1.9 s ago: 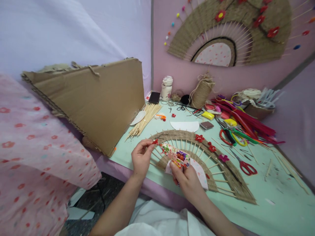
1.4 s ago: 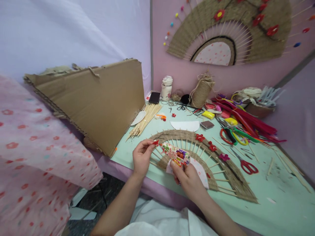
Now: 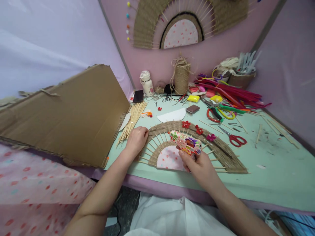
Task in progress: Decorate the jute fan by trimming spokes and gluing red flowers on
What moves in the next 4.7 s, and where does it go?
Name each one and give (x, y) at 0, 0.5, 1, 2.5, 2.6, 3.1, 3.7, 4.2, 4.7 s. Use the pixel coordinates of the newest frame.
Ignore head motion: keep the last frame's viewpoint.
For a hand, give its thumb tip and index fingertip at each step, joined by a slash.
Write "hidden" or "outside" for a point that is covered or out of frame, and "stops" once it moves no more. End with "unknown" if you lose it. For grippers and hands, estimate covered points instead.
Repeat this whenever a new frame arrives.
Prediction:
floral-patterned glue gun: (188, 143) (189, 144) (190, 143) (199, 142) (201, 142) (202, 143) (201, 143) (195, 144) (178, 153)
small red flower bud: (151, 116) (151, 116) (151, 116) (151, 116) (151, 116) (151, 114) (152, 114) (140, 121) (141, 143)
left hand: (147, 132)/(148, 134) (146, 135)/(147, 136) (148, 133)/(151, 132) (147, 115)/(149, 114) (148, 115)/(150, 115) (149, 115)/(152, 114) (152, 116)/(154, 116) (139, 122)/(139, 119) (140, 144)/(139, 142)
right hand: (180, 151)/(180, 155) (181, 151)/(180, 155) (181, 151)/(181, 158) (190, 151)/(196, 165) (192, 151)/(198, 164) (191, 150)/(193, 160) (191, 151)/(198, 167) (186, 154)/(194, 169) (172, 160)/(173, 165)

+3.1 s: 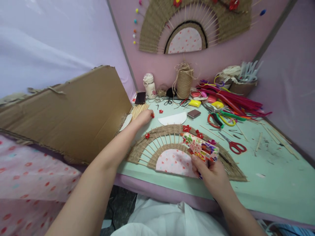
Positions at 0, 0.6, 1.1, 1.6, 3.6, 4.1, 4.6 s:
floral-patterned glue gun: (202, 147) (201, 147) (196, 149) (178, 157) (171, 162) stops
small red flower bud: (153, 116) (153, 116) (140, 123) (139, 145) (147, 153) (147, 153) (141, 150)
left hand: (151, 117)/(153, 116) (153, 118)/(155, 118) (141, 123)/(140, 120) (141, 146)/(139, 143) (149, 153)/(147, 151) (149, 153)/(148, 151) (141, 150)/(140, 148)
right hand: (191, 154)/(192, 165) (191, 155)/(198, 171) (186, 158)/(193, 174) (171, 163)/(172, 168) (164, 167)/(164, 176) (164, 167)/(164, 174) (165, 168)/(163, 171)

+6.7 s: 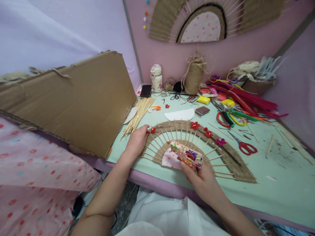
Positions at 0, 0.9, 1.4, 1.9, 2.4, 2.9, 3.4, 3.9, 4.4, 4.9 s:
floral-patterned glue gun: (187, 155) (186, 155) (186, 155) (186, 155) (187, 156) (194, 155) (197, 154) (197, 155) (192, 159) (190, 160)
red flower: (167, 106) (167, 106) (167, 106) (167, 106) (167, 106) (167, 106) (169, 104) (149, 120) (154, 142) (161, 145)
left hand: (147, 133)/(150, 128) (148, 133)/(150, 127) (148, 133)/(151, 127) (147, 135)/(149, 126) (146, 130)/(146, 120) (164, 102)/(164, 102) (172, 100)/(171, 99) (152, 117)/(152, 116) (159, 141)/(155, 140) (167, 145)/(163, 143)
right hand: (181, 161)/(177, 154) (181, 161)/(177, 154) (181, 161)/(176, 152) (180, 161)/(176, 152) (181, 162)/(176, 152) (188, 160)/(184, 149) (191, 160)/(186, 150) (190, 161)/(184, 158) (183, 164)/(179, 161) (182, 165)/(179, 170)

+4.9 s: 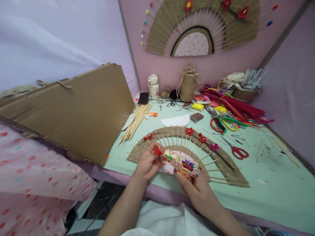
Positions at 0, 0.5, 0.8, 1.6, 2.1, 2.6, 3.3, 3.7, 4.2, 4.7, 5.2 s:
floral-patterned glue gun: (184, 165) (182, 165) (182, 164) (179, 169) (185, 167) (185, 167) (187, 166) (185, 165) (187, 166) (204, 164) outside
red flower: (157, 151) (157, 152) (157, 152) (155, 151) (155, 135) stops
left hand: (163, 151)/(159, 149) (162, 151)/(159, 150) (162, 152)/(159, 151) (157, 148)/(155, 148) (155, 131)/(156, 133) (157, 133)/(157, 136) (151, 129)/(151, 129) (156, 138)/(155, 137) (155, 133)/(155, 134) (159, 116)/(158, 115) (154, 118)/(152, 116)
right hand: (177, 170)/(174, 175) (176, 171)/(170, 168) (176, 171)/(171, 173) (173, 175)/(167, 171) (179, 175)/(173, 164) (179, 174)/(173, 167) (179, 173)/(175, 166) (179, 173)/(173, 165) (179, 173)/(175, 160) (195, 169)/(188, 163) (298, 161)/(298, 165)

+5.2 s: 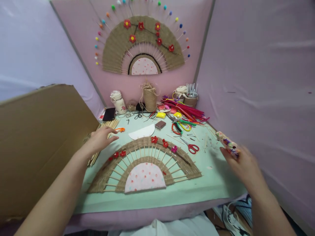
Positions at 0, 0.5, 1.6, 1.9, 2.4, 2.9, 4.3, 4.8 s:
floral-patterned glue gun: (229, 145) (212, 141) (213, 148) stops
orange pipe-cleaner flower: (122, 130) (122, 130) (122, 130) (122, 126) (124, 144) (140, 165) (142, 167) (144, 171)
left hand: (118, 136)/(117, 134) (107, 142)/(106, 140) (118, 128)/(120, 124) (125, 126)/(125, 125) (128, 147)/(127, 143) (143, 167)/(141, 162) (143, 170)/(144, 169) (144, 172)/(144, 169)
right hand: (221, 147)/(223, 149) (211, 143)/(219, 142) (215, 148)/(221, 141) (203, 146)/(205, 137) (154, 159)/(153, 152) (146, 169)/(143, 168) (146, 171)/(142, 173) (152, 164)/(148, 163)

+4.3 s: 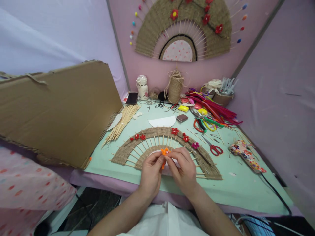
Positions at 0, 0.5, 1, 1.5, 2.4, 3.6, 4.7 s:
orange pipe-cleaner flower: (165, 152) (167, 156) (171, 163) (171, 171) (166, 158) (164, 149) (170, 150)
left hand: (167, 155)/(166, 155) (166, 157)/(166, 155) (168, 161)/(170, 161) (168, 168)/(173, 172) (168, 158)/(168, 155) (166, 152)/(165, 150) (173, 152)/(171, 150)
right hand: (169, 157)/(165, 158) (176, 152)/(172, 150) (178, 155)/(174, 155) (173, 165)/(173, 169) (169, 159)/(170, 161) (173, 153)/(170, 151) (177, 153)/(173, 153)

